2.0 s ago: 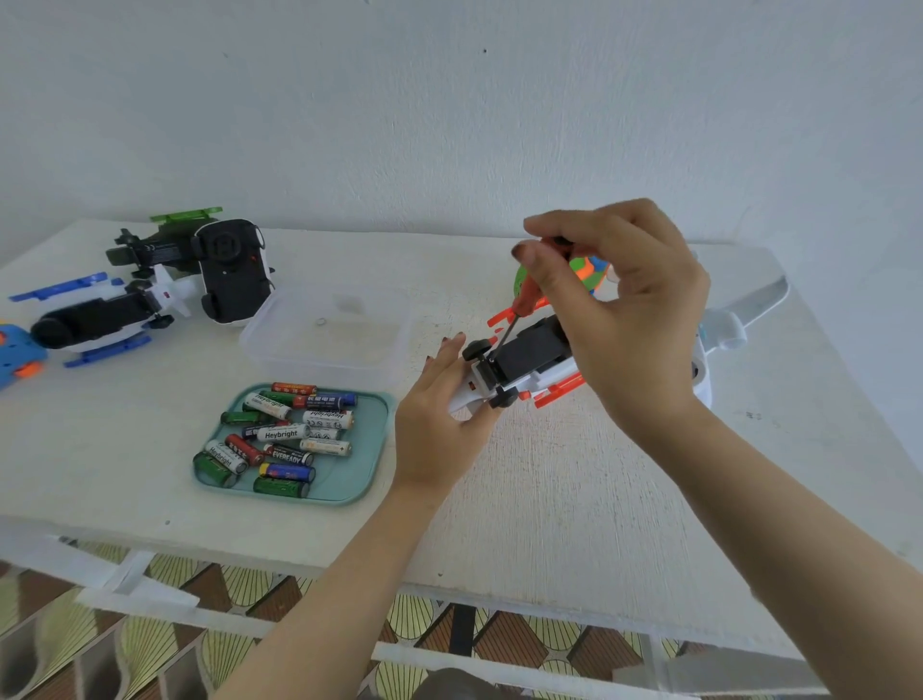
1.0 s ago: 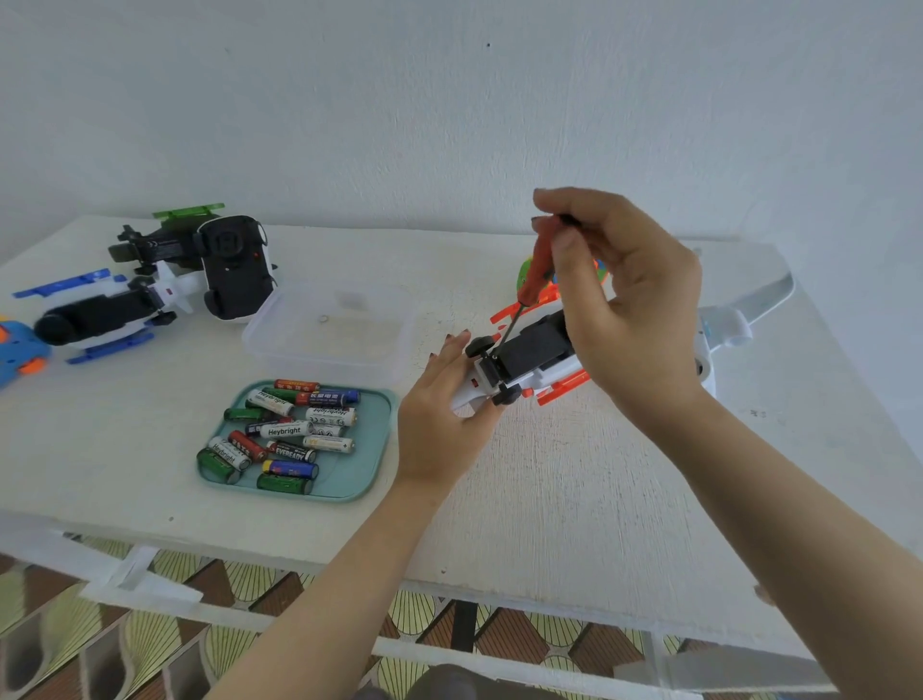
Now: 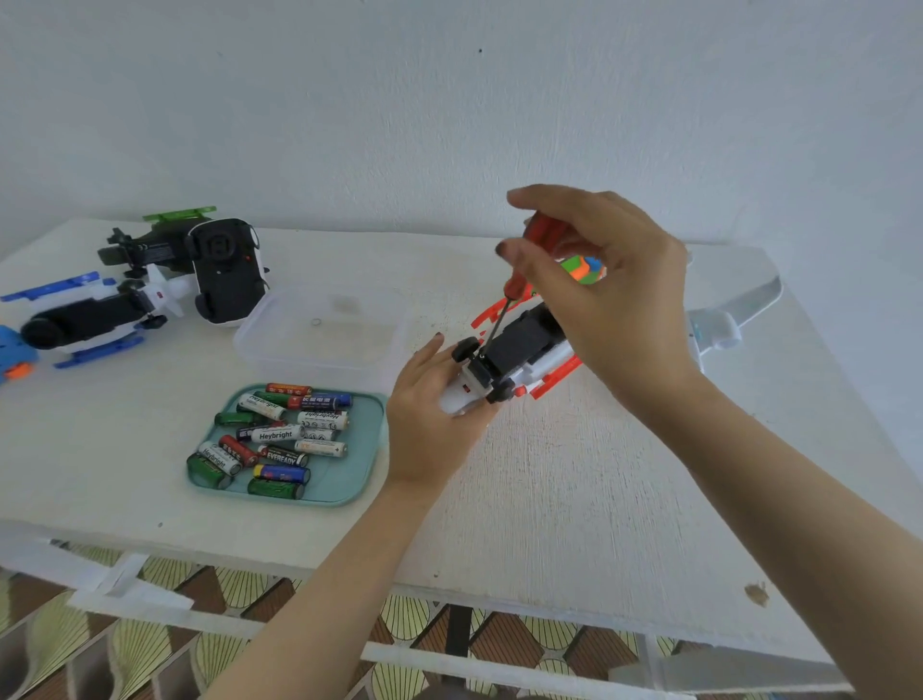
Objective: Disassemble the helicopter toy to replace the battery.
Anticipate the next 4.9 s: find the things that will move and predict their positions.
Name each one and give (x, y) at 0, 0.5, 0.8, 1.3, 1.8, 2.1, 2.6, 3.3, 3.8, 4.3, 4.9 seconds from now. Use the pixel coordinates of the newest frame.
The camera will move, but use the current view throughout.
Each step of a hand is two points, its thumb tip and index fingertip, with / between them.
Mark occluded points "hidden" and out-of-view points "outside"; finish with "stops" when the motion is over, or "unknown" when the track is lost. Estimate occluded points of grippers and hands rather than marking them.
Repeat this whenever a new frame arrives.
white and red toy helicopter: (513, 354) (497, 341) (497, 339) (497, 336) (496, 334) (495, 332) (494, 333) (498, 347) (505, 342) (501, 343) (470, 366)
red-handled screwdriver: (519, 279) (504, 258) (513, 257) (577, 314) (565, 377) (555, 393) (574, 374) (610, 373) (607, 387) (615, 392) (623, 368)
left hand: (501, 381)/(472, 355) (488, 367)/(469, 360) (489, 368)/(465, 359) (487, 371)/(468, 352) (489, 372)/(464, 351) (485, 368)/(462, 356) (489, 363)/(473, 340) (474, 375)/(462, 368) (484, 350)/(477, 346) (473, 355)/(461, 347) (461, 380)/(451, 339)
right hand: (511, 233)/(514, 191) (508, 205)/(523, 156) (519, 226)/(528, 196) (576, 288)/(596, 290) (554, 384)/(554, 370) (546, 401)/(547, 393) (570, 384)/(571, 378) (612, 381)/(609, 383) (612, 390)/(606, 401) (617, 392)/(613, 404) (647, 367)/(619, 369)

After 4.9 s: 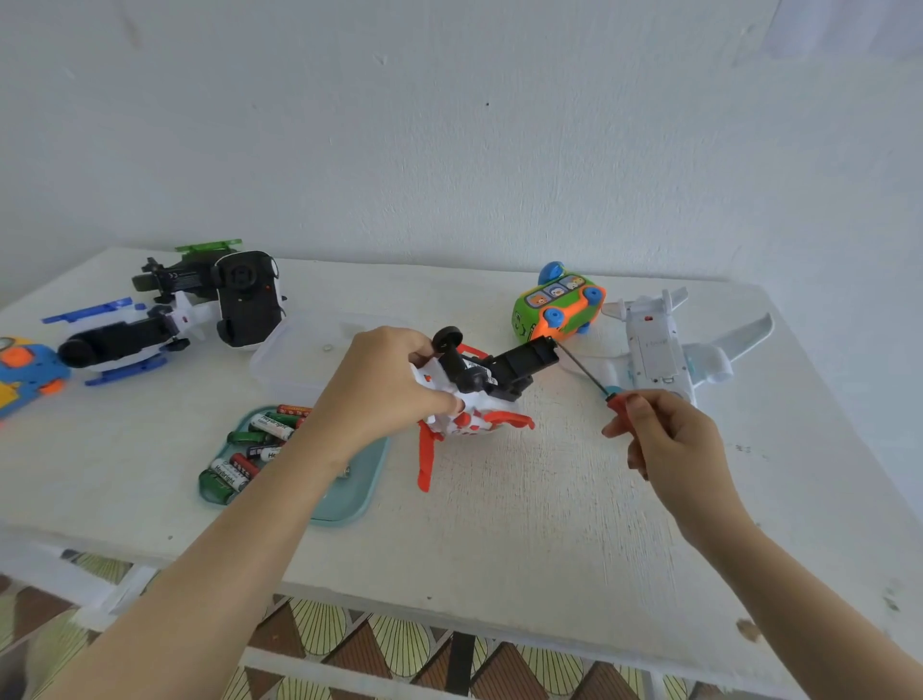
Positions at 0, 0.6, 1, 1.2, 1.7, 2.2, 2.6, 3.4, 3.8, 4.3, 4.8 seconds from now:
white and red toy helicopter: (467, 393) (464, 412) (462, 418) (459, 420) (432, 387) (276, 247) (247, 254) (265, 251) (288, 243) (319, 260) (334, 272)
red-handled screwdriver: (614, 398) (624, 395) (619, 397) (615, 394) (590, 387) (500, 347) (352, 308) (319, 281) (349, 273) (381, 298) (357, 325)
white Heybright AA battery: hidden hidden hidden hidden hidden (234, 211) (204, 230) (201, 229) (214, 222) (256, 244) (278, 257)
white Heybright AA battery: hidden hidden hidden hidden hidden (216, 191) (185, 210) (179, 210) (194, 204) (240, 228) (264, 241)
left hand: (458, 405)/(451, 367) (445, 407)/(439, 388) (432, 409)/(425, 404) (426, 424)/(429, 401) (383, 396)/(399, 375) (264, 279)/(246, 238) (226, 270)/(210, 246) (240, 265)/(234, 245) (260, 250)/(252, 230) (290, 266)/(286, 246) (307, 277)/(305, 260)
right hand: (637, 398)/(610, 400) (626, 399)/(602, 406) (622, 398)/(597, 418) (615, 395)/(593, 415) (589, 386)/(571, 411) (508, 350)/(484, 362) (349, 313)/(341, 319) (312, 281)/(320, 299) (345, 274)/(353, 293) (378, 297)/(383, 317) (353, 325)/(351, 340)

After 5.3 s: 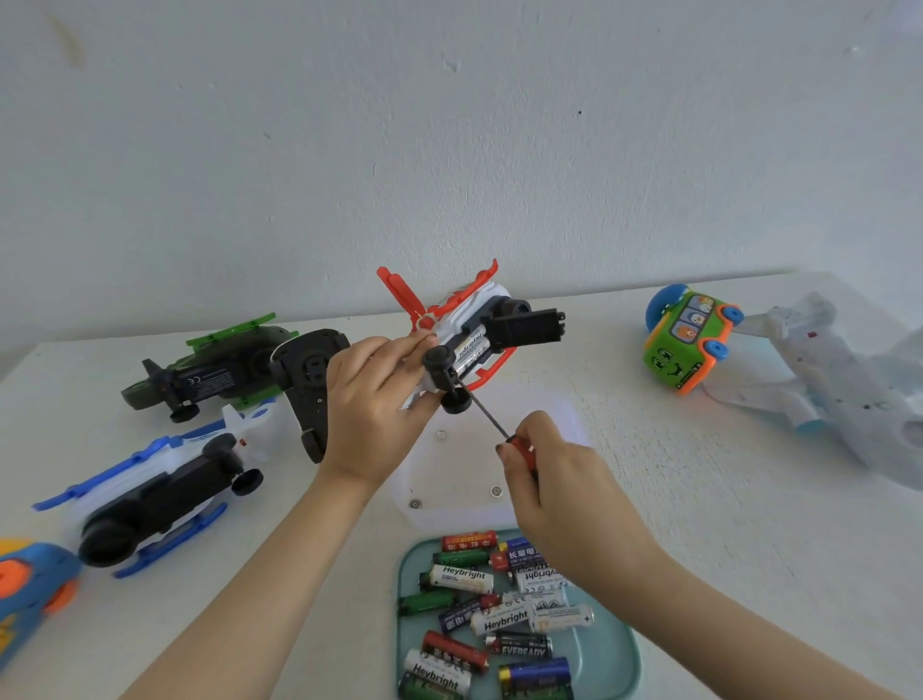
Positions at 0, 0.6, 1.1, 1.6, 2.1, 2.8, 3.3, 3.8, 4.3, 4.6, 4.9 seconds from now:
white and red toy helicopter: (467, 341) (469, 363) (474, 369) (471, 364) (468, 361) (469, 363) (471, 363) (473, 363) (484, 369) (482, 364) (479, 358)
red-handled screwdriver: (513, 442) (538, 479) (561, 413) (574, 420) (561, 407) (584, 435) (545, 421) (540, 407) (563, 419) (546, 439) (518, 441)
white Heybright AA battery: (473, 357) (470, 382) (472, 392) (518, 487) stops
white Heybright AA battery: (469, 343) (455, 376) (450, 394) (444, 387) (442, 382) (459, 480) stops
left hand: (436, 362)/(422, 339) (432, 374)/(426, 352) (435, 383)/(431, 356) (432, 377)/(429, 352) (432, 383)/(422, 355) (432, 377)/(426, 353) (432, 380)/(430, 354) (436, 380)/(430, 354) (453, 387)/(444, 359) (448, 381)/(440, 356) (443, 375)/(434, 352)
right hand: (497, 439)/(510, 455) (530, 476)/(532, 499) (559, 406)/(556, 410) (569, 416)/(563, 419) (561, 407)/(554, 421) (583, 436)/(579, 452) (544, 417)/(550, 455) (538, 404)/(548, 449) (559, 412)/(551, 443) (541, 438)/(553, 474) (503, 444)/(512, 463)

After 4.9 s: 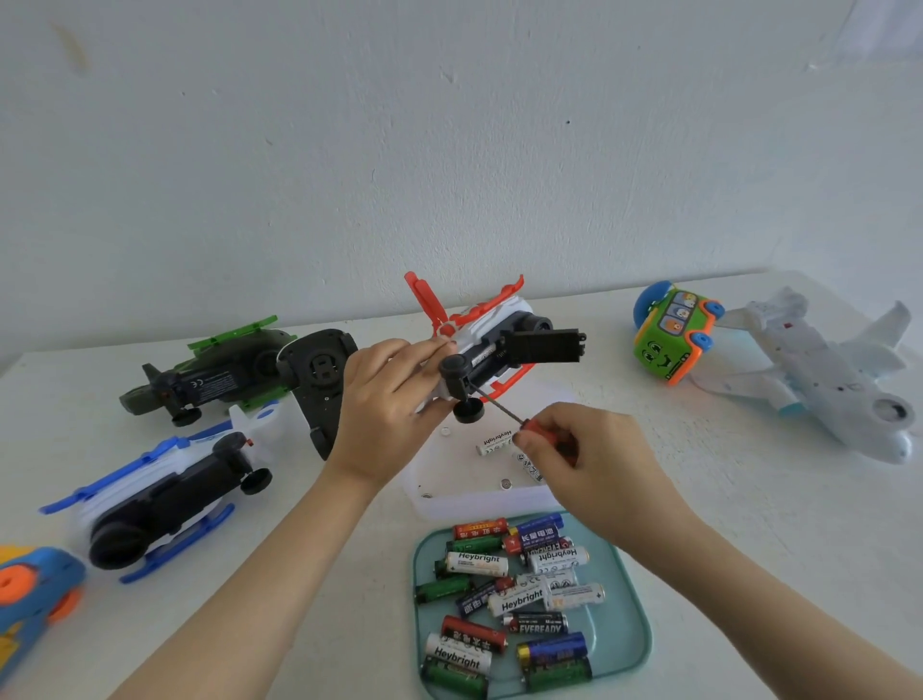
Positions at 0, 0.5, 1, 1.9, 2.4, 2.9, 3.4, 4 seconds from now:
white and red toy helicopter: (485, 351) (468, 344) (483, 361) (480, 366) (475, 364) (478, 363) (470, 364) (471, 358)
red-handled screwdriver: (528, 426) (536, 424) (539, 387) (521, 368) (517, 371) (530, 363) (500, 362) (525, 374)
left hand: (450, 367)/(441, 346) (435, 366)/(425, 342) (447, 373)/(443, 351) (445, 383)/(439, 355) (439, 378)/(434, 353) (442, 378)/(437, 354) (432, 390)/(425, 360) (440, 390)/(428, 356)
right hand: (514, 428)/(522, 447) (526, 423)/(527, 452) (527, 378)/(534, 395) (540, 341)/(531, 359) (561, 422)/(557, 415) (574, 385)/(569, 387) (569, 374)/(548, 378) (517, 357)/(536, 380)

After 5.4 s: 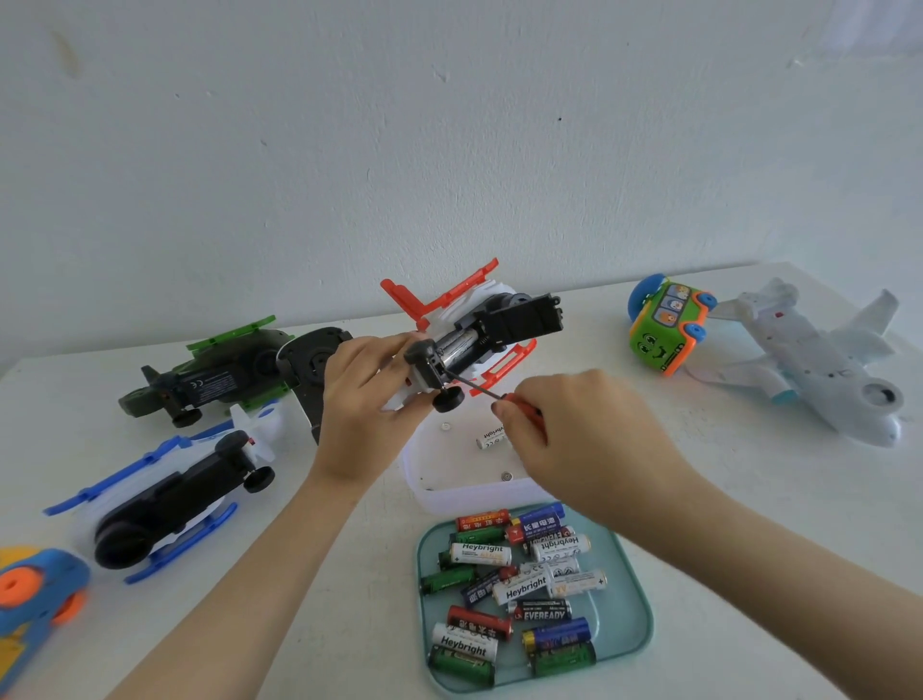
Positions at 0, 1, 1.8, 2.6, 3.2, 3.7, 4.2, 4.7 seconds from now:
white and red toy helicopter: (461, 341) (462, 355) (460, 360) (460, 364) (405, 369) (347, 454) (338, 566) (360, 582)
red-handled screwdriver: (508, 400) (508, 414) (541, 411) (524, 402) (517, 465) (639, 581) (633, 616) (624, 606)
white AA battery: (457, 346) (458, 362) (454, 372) (497, 385) (534, 423) (566, 455) stops
left hand: (432, 372)/(420, 339) (423, 380)/(412, 352) (419, 375)/(418, 354) (421, 385)/(419, 360) (396, 402)/(362, 383) (351, 516)/(312, 498) (350, 648)/(311, 627) (351, 661)/(235, 622)
right hand: (489, 389)/(528, 430) (493, 397)/(520, 442) (534, 391)/(576, 440) (521, 382)/(557, 424) (493, 447)/(522, 477) (626, 539)/(672, 573) (607, 571)/(609, 562) (594, 579)/(583, 556)

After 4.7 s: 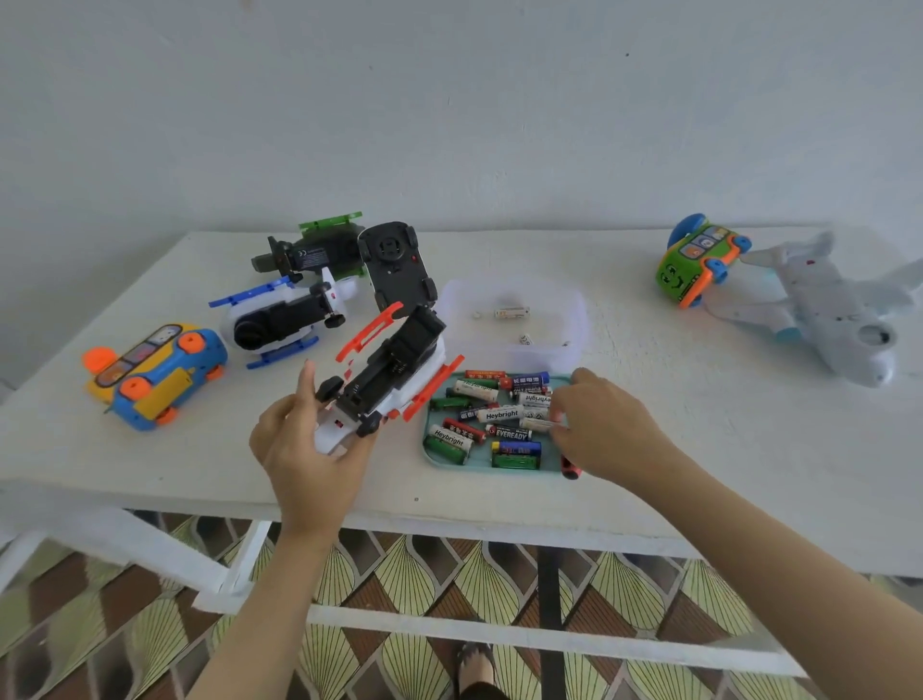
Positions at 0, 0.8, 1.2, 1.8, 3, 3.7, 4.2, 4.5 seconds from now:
white and red toy helicopter: (387, 375) (370, 364) (359, 364) (358, 359) (356, 365) (358, 372) stops
white AA battery with pale label: (538, 424) (416, 370) (360, 385) (341, 383) (335, 378) (350, 374) stops
left hand: (373, 420)/(309, 372) (347, 396)/(297, 343) (342, 387)/(296, 337) (341, 395)/(297, 336) (333, 401)/(301, 340) (332, 400)/(295, 340) (335, 403)/(299, 343) (335, 405)/(301, 345)
right hand: (554, 420)/(552, 408) (421, 365)/(427, 354) (365, 358)/(353, 349) (349, 376)/(349, 376) (334, 402)/(339, 396) (395, 440)/(380, 425) (441, 453)/(433, 444) (418, 435)/(408, 422)

